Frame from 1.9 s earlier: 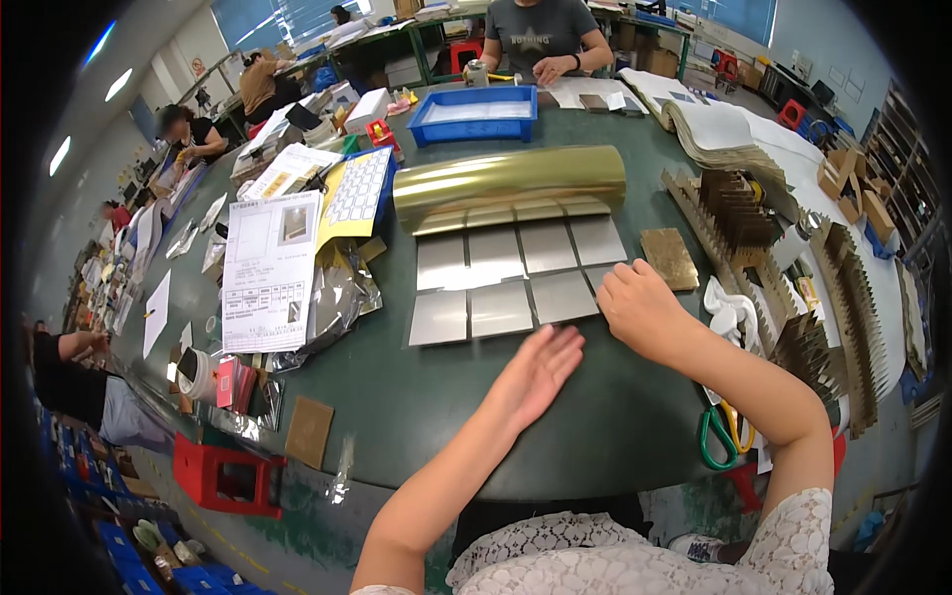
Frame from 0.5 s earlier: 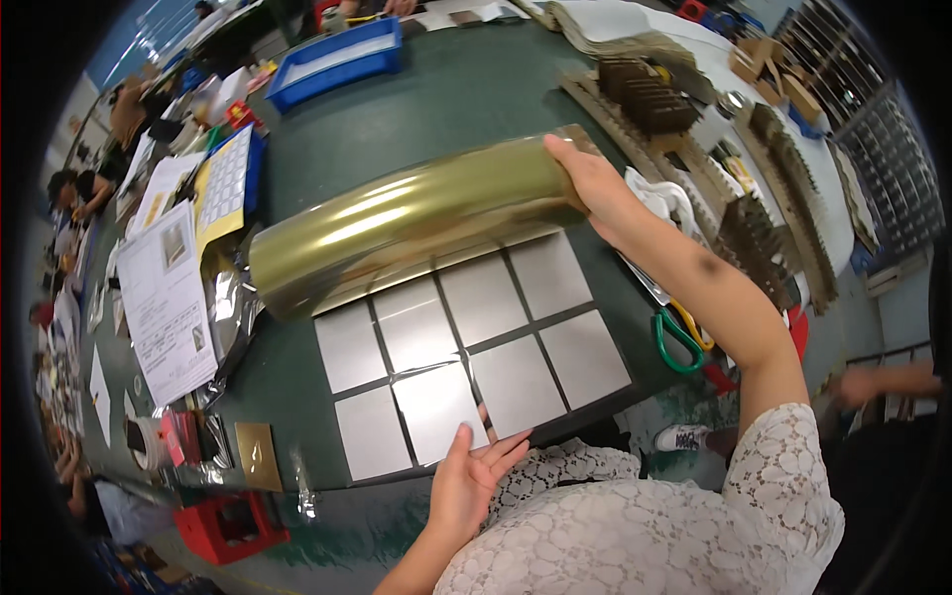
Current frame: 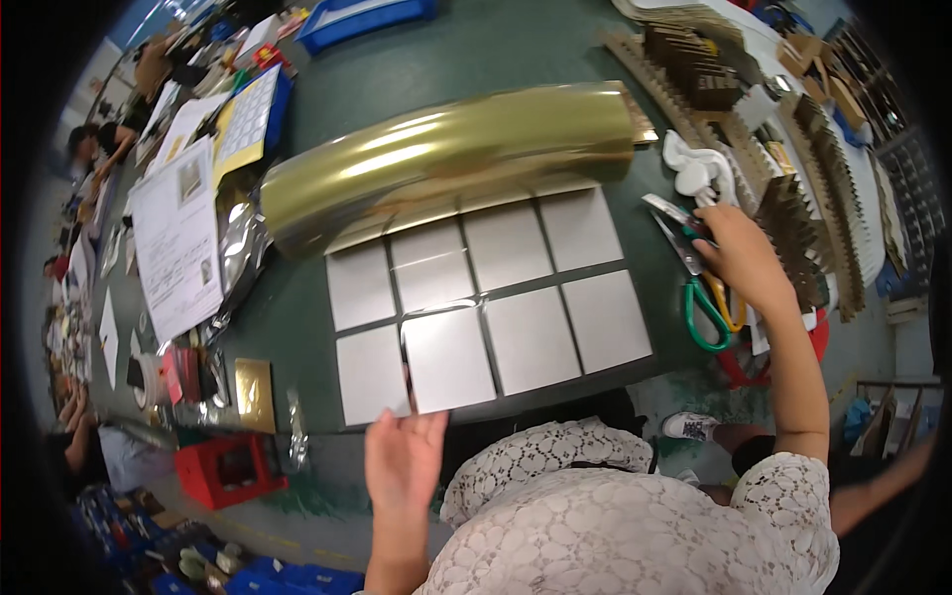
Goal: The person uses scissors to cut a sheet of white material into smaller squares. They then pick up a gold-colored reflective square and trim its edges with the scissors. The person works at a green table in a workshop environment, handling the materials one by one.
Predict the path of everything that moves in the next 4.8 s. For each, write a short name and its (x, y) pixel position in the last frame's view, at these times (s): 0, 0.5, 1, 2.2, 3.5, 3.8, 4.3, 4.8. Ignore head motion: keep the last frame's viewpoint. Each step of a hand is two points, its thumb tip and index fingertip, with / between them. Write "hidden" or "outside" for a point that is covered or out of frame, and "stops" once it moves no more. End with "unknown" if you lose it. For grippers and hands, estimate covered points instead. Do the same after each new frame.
green utility knife: (684, 222) (701, 228) (477, 253) (344, 327) (423, 304) (422, 304) (425, 303) (479, 288)
silver square plate: (372, 373) (385, 372) (390, 373) (397, 374) (388, 373) (380, 375) stops
silver square plate: (531, 339) (514, 354) (514, 354) (514, 354) (514, 354) (518, 351) (544, 344) (538, 338)
silver square plate with gold mirror face: (607, 320) (577, 347) (577, 347) (577, 347) (577, 347) (577, 347) (606, 347) (599, 335)
left hand: (381, 412)/(398, 375) (352, 341)/(351, 329) (361, 344)/(356, 330) (363, 343)/(360, 320) (371, 411)/(392, 388) (445, 413)/(449, 379) (500, 366)/(540, 345) (502, 368)/(544, 350)
right hand: (704, 246)/(703, 215) (713, 246)/(707, 214) (528, 267)/(490, 225) (425, 317)/(364, 307) (507, 294)/(455, 280) (499, 292)/(465, 282) (506, 281)/(462, 276) (560, 274)/(545, 271)

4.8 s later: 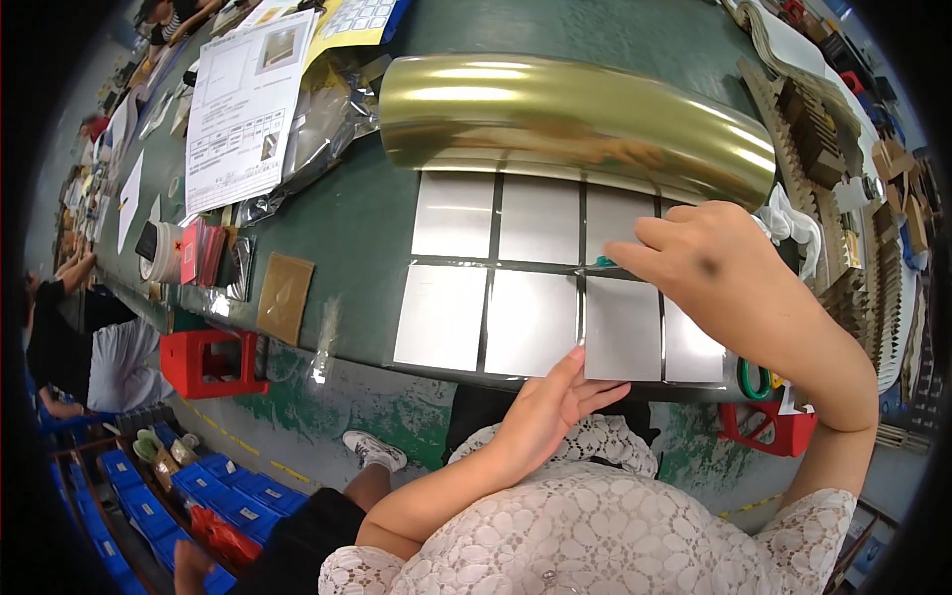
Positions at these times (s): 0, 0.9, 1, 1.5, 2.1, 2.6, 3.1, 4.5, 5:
green utility knife: (605, 262) (633, 264) (647, 267) (711, 279) (742, 390) (712, 437) (715, 464) (786, 276) (786, 305)
green and yellow scissors: (754, 375) (754, 375) (754, 375) (754, 375) (754, 375) (754, 375) (754, 375) (754, 375) (790, 352)
silver square plate: (440, 317) (444, 315) (446, 315) (446, 316) (432, 317) (421, 317) (441, 351) (473, 449) (474, 449)
silver square plate: (531, 321) (532, 321) (534, 322) (536, 325) (512, 346) (497, 358) (519, 398) (539, 410) (537, 412)
silver square plate: (622, 329) (624, 328) (626, 329) (628, 333) (596, 368) (575, 403) (591, 444) (603, 359) (600, 361)
silver square plate with gold mirror face: (693, 348) (709, 346) (711, 346) (716, 339) (670, 402) (643, 454) (656, 487) (660, 308) (659, 310)
left hand: (578, 347)/(615, 341) (645, 352)/(672, 356) (646, 352)/(674, 357) (642, 356)/(669, 366) (608, 392)/(639, 393) (535, 385)/(567, 378) (425, 361)/(426, 370) (459, 416)/(471, 396) (465, 410)/(473, 398)
right hand: (675, 277)/(668, 269) (706, 279)/(693, 271) (715, 281)/(701, 273) (761, 293)/(757, 292) (702, 408)/(722, 386) (665, 445)/(689, 440) (670, 474)/(696, 458) (783, 301)/(797, 285) (760, 346)/(776, 313)

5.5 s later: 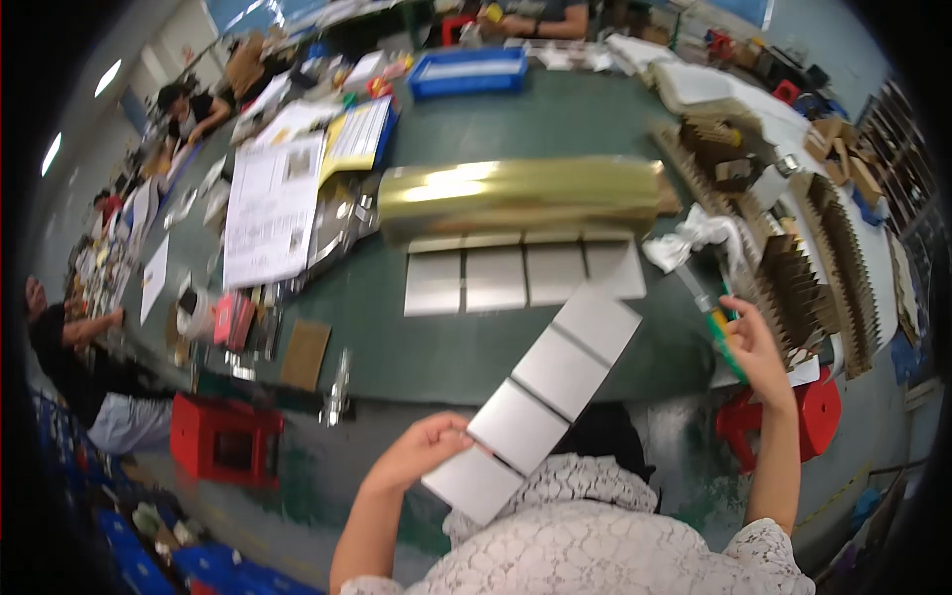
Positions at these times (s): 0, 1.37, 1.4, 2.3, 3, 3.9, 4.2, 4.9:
green and yellow scissors: (714, 320) (566, 512) (566, 511) (560, 506) (534, 491) (526, 486) (520, 486) (526, 492)
silver square plate: (473, 482) (485, 488) (485, 487) (487, 486) (491, 494) (484, 494) (472, 501) (429, 367)
silver square plate with gold mirror face: (598, 320) (594, 327) (594, 327) (594, 327) (590, 328) (581, 330) stops
left hand: (472, 441)/(477, 435) (481, 447)/(483, 436) (481, 447)/(483, 436) (483, 457)/(487, 432) (487, 465)/(495, 443) (484, 469)/(489, 442) (475, 475)/(483, 444) (363, 367)/(366, 359)
right hand: (721, 342)/(724, 299) (584, 554)/(577, 513) (583, 553)/(577, 512) (574, 548)/(571, 516) (541, 521)/(541, 500) (528, 511)/(522, 488) (525, 519)/(516, 486) (533, 528)/(518, 489)

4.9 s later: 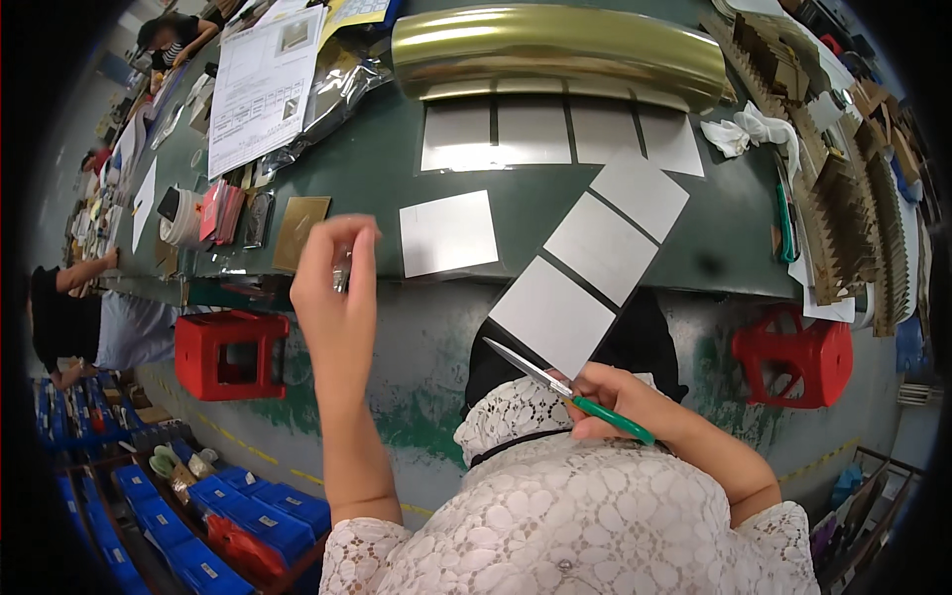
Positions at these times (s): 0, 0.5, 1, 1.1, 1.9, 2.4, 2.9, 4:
green and yellow scissors: (570, 394) (672, 409) (662, 375) (659, 371) (654, 369) (655, 364) (625, 347) (651, 365)
silver square plate: (552, 315) (559, 310) (559, 325) (559, 326) (559, 329) (557, 327) (565, 339) (479, 208)
silver square plate: (601, 247) (606, 244) (601, 259) (601, 259) (600, 261) (597, 260) (608, 267) (604, 269)
left hand: (364, 231)/(368, 223) (529, 314)/(535, 306) (526, 342)/(529, 335) (525, 344)/(529, 337) (524, 348)/(528, 341) (524, 345)/(527, 340) (534, 352)/(540, 349) (434, 201)/(438, 198)
right hand: (567, 439)/(550, 388) (671, 463)/(650, 409) (662, 432)/(649, 366) (661, 430)/(646, 363) (659, 427)/(641, 368) (657, 416)/(639, 371) (624, 387)/(611, 358) (667, 415)/(626, 369)

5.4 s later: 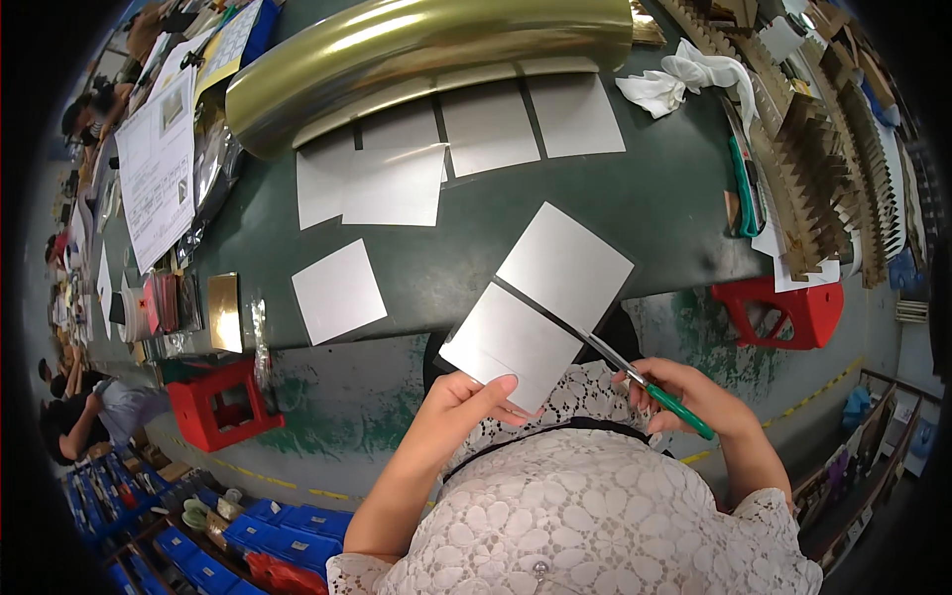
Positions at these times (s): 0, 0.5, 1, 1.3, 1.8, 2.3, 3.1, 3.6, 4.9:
green and yellow scissors: (640, 379) (636, 377) (620, 358) (619, 347) (618, 345) (599, 340) (702, 331) (709, 333) (657, 367)
silver square plate: (510, 345) (515, 346) (522, 336) (542, 335) (540, 324) (405, 256) (431, 251) stops
silver square plate with gold mirror face: (564, 268) (570, 270) (581, 261) (604, 264) (602, 248) (602, 248) (612, 232) (600, 171) (557, 273)
left hand: (511, 377)/(529, 383) (515, 377)/(533, 385) (520, 367)/(535, 377) (535, 368)/(548, 382) (536, 364)/(546, 377) (396, 279)/(423, 314) (608, 308)/(637, 235) (565, 209)/(560, 171) (541, 291)/(551, 286)
right hand: (643, 438)/(624, 378) (634, 440)/(618, 373) (616, 411)/(601, 365) (626, 387)/(601, 353) (617, 363)/(590, 352) (608, 376)/(583, 316) (762, 365)/(660, 319) (753, 381)/(671, 315) (628, 427)/(628, 343)

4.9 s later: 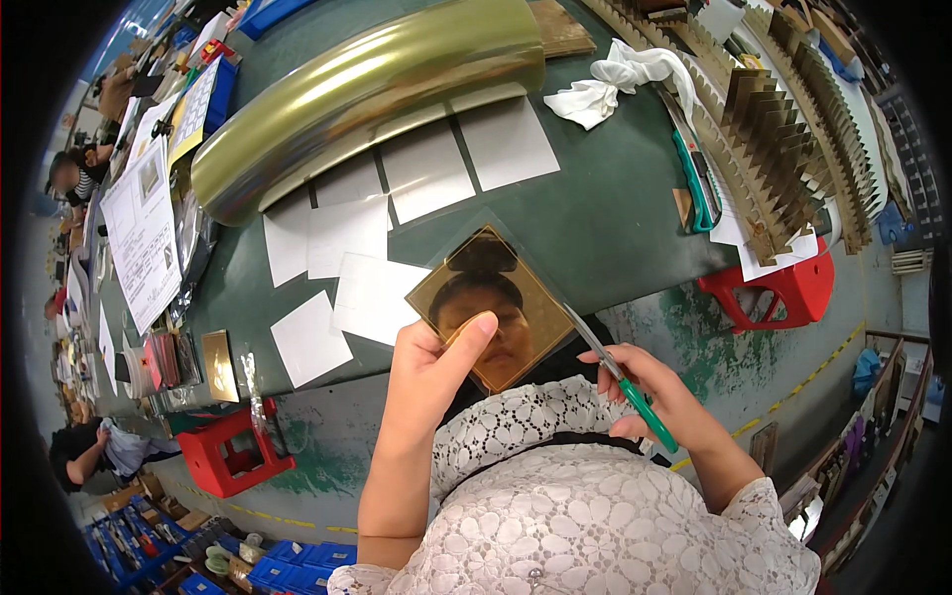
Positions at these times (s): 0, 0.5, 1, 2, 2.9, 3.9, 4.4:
green and yellow scissors: (620, 378) (620, 376) (624, 374) (624, 334) (637, 337) (617, 386) (619, 385)
silver square plate with gold mirror face: (489, 306) (492, 308) (500, 308) (470, 338) (525, 379) (490, 348) (497, 349)
left hand: (487, 322)/(498, 315) (489, 324)/(503, 314) (496, 318)/(507, 314) (459, 346)/(475, 333) (510, 389)/(514, 362) (470, 325)/(475, 318) (476, 327)/(478, 322)
right hand: (598, 439)/(589, 358) (600, 438)/(590, 361) (605, 433)/(601, 362) (643, 339)/(598, 349) (612, 395)/(606, 328) (598, 451)/(590, 371) (599, 449)/(591, 373)

